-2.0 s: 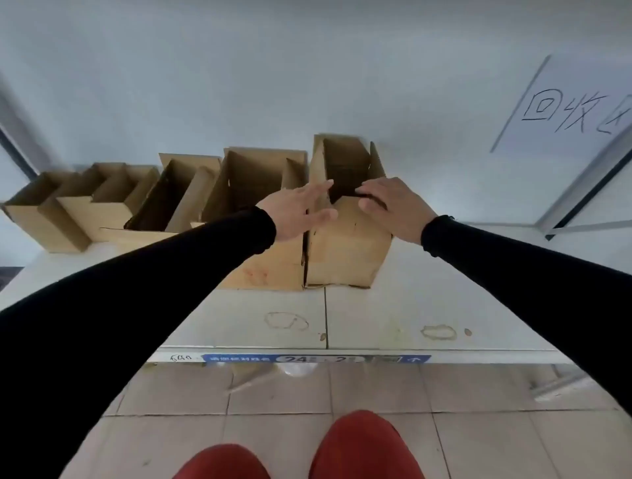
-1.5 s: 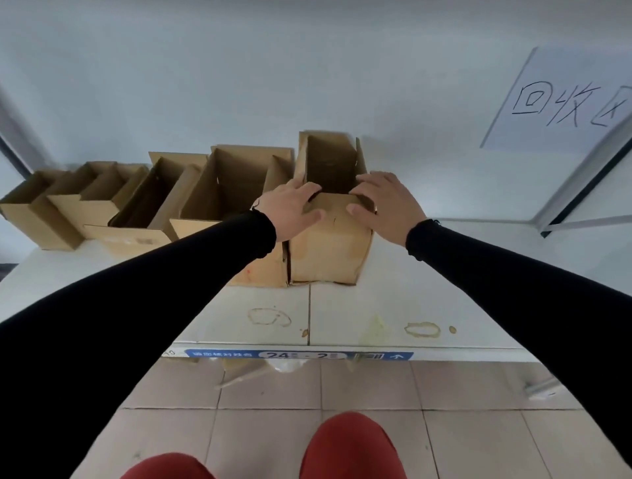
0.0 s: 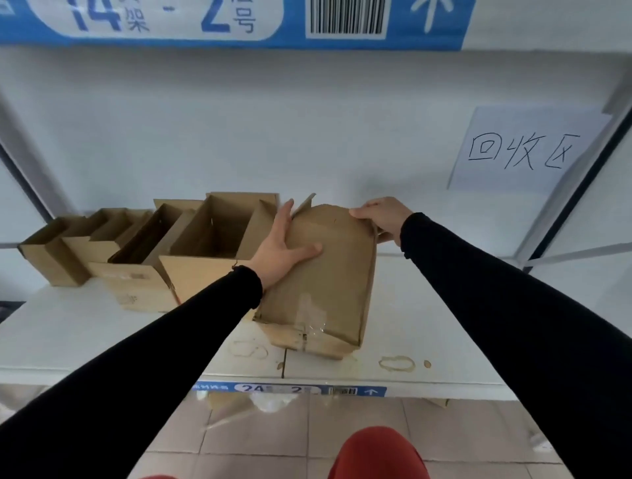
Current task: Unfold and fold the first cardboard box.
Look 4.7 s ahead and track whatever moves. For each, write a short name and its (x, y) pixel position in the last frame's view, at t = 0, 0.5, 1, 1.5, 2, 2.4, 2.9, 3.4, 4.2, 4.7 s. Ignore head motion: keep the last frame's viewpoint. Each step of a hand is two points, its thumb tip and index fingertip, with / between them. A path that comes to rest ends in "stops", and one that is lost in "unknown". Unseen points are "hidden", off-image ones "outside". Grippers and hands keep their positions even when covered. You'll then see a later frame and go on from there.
plain brown cardboard box with white label: (321, 278) (333, 277) (329, 271) (324, 273) (323, 275) (323, 274) (324, 276) (325, 276) (352, 265) (327, 270)
strip of clear tape: (312, 318) (349, 291) (373, 259) (366, 248) (365, 250) (364, 251) (376, 248) (388, 245) (352, 202) (296, 218)
left hand: (323, 244)/(294, 202) (317, 231)/(301, 216) (348, 260)/(348, 243) (353, 255)/(342, 226) (356, 260)/(342, 226) (356, 259)/(342, 225) (357, 260)/(343, 226) (358, 262)/(348, 229) (354, 223)/(315, 181) (299, 249)/(281, 214)
right hand: (349, 210)/(354, 217) (376, 254)/(395, 248) (384, 234)/(391, 238) (367, 229)/(373, 227) (359, 248)/(361, 248) (371, 253)/(373, 247) (383, 242)/(388, 249) (372, 247)/(385, 247) (357, 192)/(353, 200) (299, 214)/(293, 222)

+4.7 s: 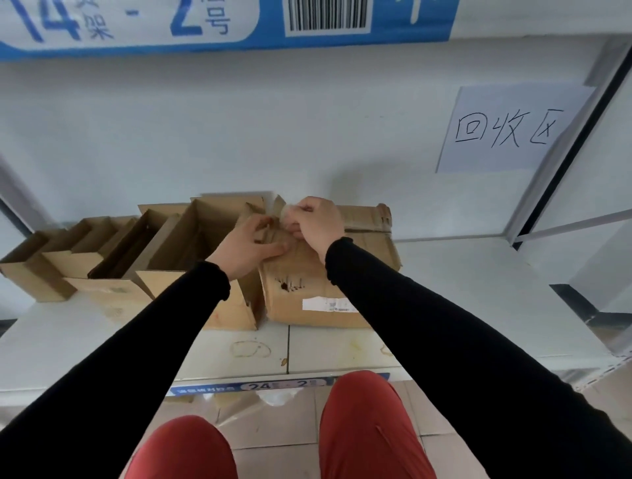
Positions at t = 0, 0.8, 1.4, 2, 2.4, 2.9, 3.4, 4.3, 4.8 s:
plain brown cardboard box with white label: (324, 267) (332, 264) (338, 264) (339, 262) (338, 261) stops
strip of clear tape: (288, 217) (362, 214) hidden hidden (401, 239) (423, 292) (359, 347) (361, 353) (367, 356)
left hand: (293, 248)/(272, 214) (301, 239)/(287, 219) (337, 251)/(325, 221) (341, 251)/(323, 220) (341, 251)/(321, 221) (343, 248)/(320, 220) stops
right hand: (290, 213)/(286, 222) (390, 180)/(391, 176) (345, 223)/(342, 227) (384, 209)/(384, 225) (403, 226)/(398, 226) (424, 284)/(425, 281) (359, 353)/(362, 354) (373, 345)/(365, 334) (386, 350)/(387, 333)

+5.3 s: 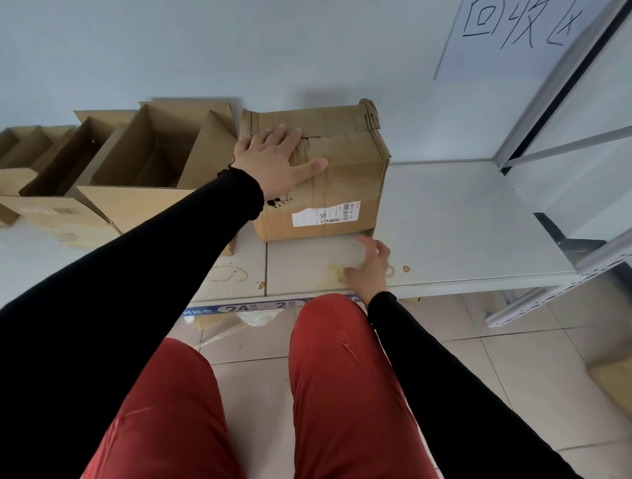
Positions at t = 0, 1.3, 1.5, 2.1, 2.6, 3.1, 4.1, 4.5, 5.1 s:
plain brown cardboard box with white label: (316, 172) (319, 165) (312, 159) (319, 150) (338, 182) (345, 191) (342, 194) (345, 195) (329, 201)
left hand: (323, 160)/(296, 128) (306, 153)/(296, 121) (277, 64)/(273, 108) (279, 97)/(278, 110) (297, 133)/(292, 148) (314, 168)/(304, 179) (318, 196)/(311, 191) (351, 229)/(343, 213) (323, 237)/(317, 215)
right hand: (351, 274)/(355, 240) (345, 149)/(362, 114) (364, 152)/(370, 149) (384, 186)/(374, 182) (361, 230)/(369, 232) (276, 242)/(282, 217) (437, 212)/(414, 216) (411, 202)/(414, 212) (357, 229)/(361, 210)

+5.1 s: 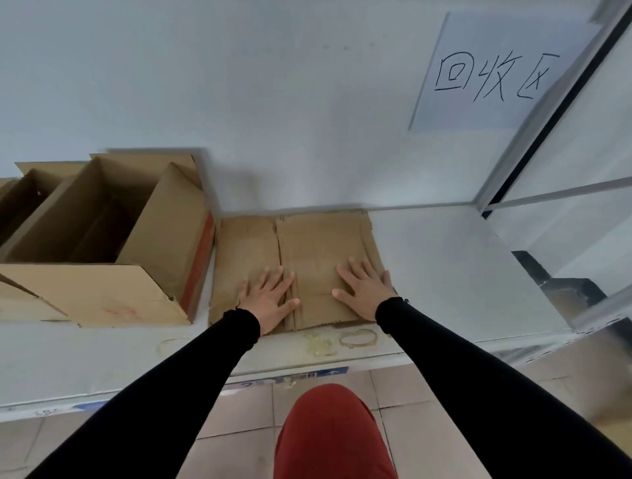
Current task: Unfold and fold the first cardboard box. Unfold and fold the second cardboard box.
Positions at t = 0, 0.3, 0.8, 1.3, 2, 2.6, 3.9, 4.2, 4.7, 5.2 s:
plain brown cardboard box with white label: (298, 270) (298, 269) (333, 256) (434, 245) (441, 246) (429, 323) stops
cardboard box with red stripe: (114, 245) (114, 245) (114, 245) (114, 245) (114, 245) (114, 245) (217, 272) (215, 273) (213, 280) (195, 271)
strip of clear tape: hidden hidden hidden hidden hidden hidden (254, 287) (251, 289) (245, 294) (240, 281)
left hand: (297, 298)/(291, 271) (277, 294)/(271, 266) (285, 277)/(272, 252) (381, 271)/(372, 247) (381, 276)/(375, 242) (203, 269)/(199, 227) (141, 177)/(131, 200) (184, 205)/(158, 157) (210, 266)/(202, 200) (217, 248)/(192, 193)
right hand: (335, 288)/(340, 264) (337, 290)/(347, 261) (376, 278)/(384, 254) (486, 259)/(488, 247) (455, 259)/(465, 249) (252, 251)/(248, 225) (239, 204)/(239, 169) (238, 205)/(246, 179) (246, 236)/(248, 177) (236, 218)/(229, 176)

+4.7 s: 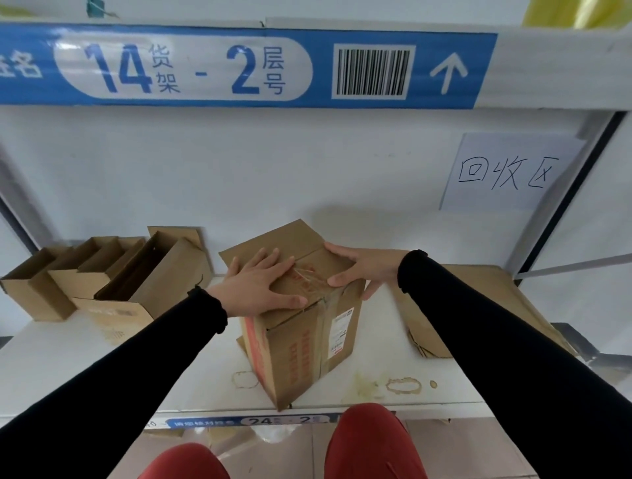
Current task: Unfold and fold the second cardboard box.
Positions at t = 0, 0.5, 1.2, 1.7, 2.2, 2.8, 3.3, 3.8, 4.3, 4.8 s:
cardboard box with red stripe: (299, 314) (282, 308) (282, 308) (278, 310) (277, 308) (277, 308) (284, 280) (275, 322) (275, 316) (276, 316)
strip of clear tape: (322, 326) (314, 318) (315, 321) (297, 271) (317, 280) (329, 284) (316, 233) (247, 275) (332, 242) (308, 266)
left hand: (307, 300)/(294, 256) (305, 290)/(285, 251) (291, 298)/(279, 253) (292, 299)/(280, 253) (291, 298)/(279, 253) (291, 297)/(278, 255) (293, 259)/(274, 229) (252, 295)/(220, 255) (272, 296)/(235, 266) (271, 297)/(236, 267)
right hand: (327, 282)/(325, 242) (316, 270)/(309, 240) (293, 289)/(317, 272) (307, 270)/(313, 280) (320, 264)/(323, 271) (337, 278)/(328, 285) (331, 231)/(320, 239) (264, 255)/(257, 259) (359, 210)/(359, 218) (304, 264)/(300, 261)

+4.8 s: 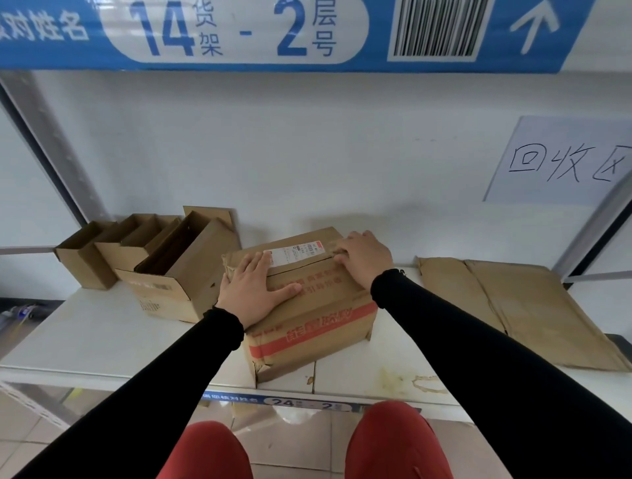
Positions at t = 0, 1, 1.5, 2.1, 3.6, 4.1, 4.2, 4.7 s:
strip of clear tape: (339, 253) (370, 264) (372, 265) (404, 351) (389, 382) stops
left hand: (300, 282)/(266, 249) (299, 285)/(272, 252) (299, 287)/(272, 253) (301, 285)/(274, 254) (285, 270)/(263, 243) (258, 246)/(264, 261) (249, 233)/(261, 254) (247, 219)/(242, 229)
right hand: (335, 251)/(330, 248) (381, 248)/(362, 265) (373, 260)/(366, 265) (399, 356)/(395, 354) (414, 287)/(414, 279) (364, 262)/(367, 241) (369, 259)/(362, 244) (388, 253)/(374, 250)

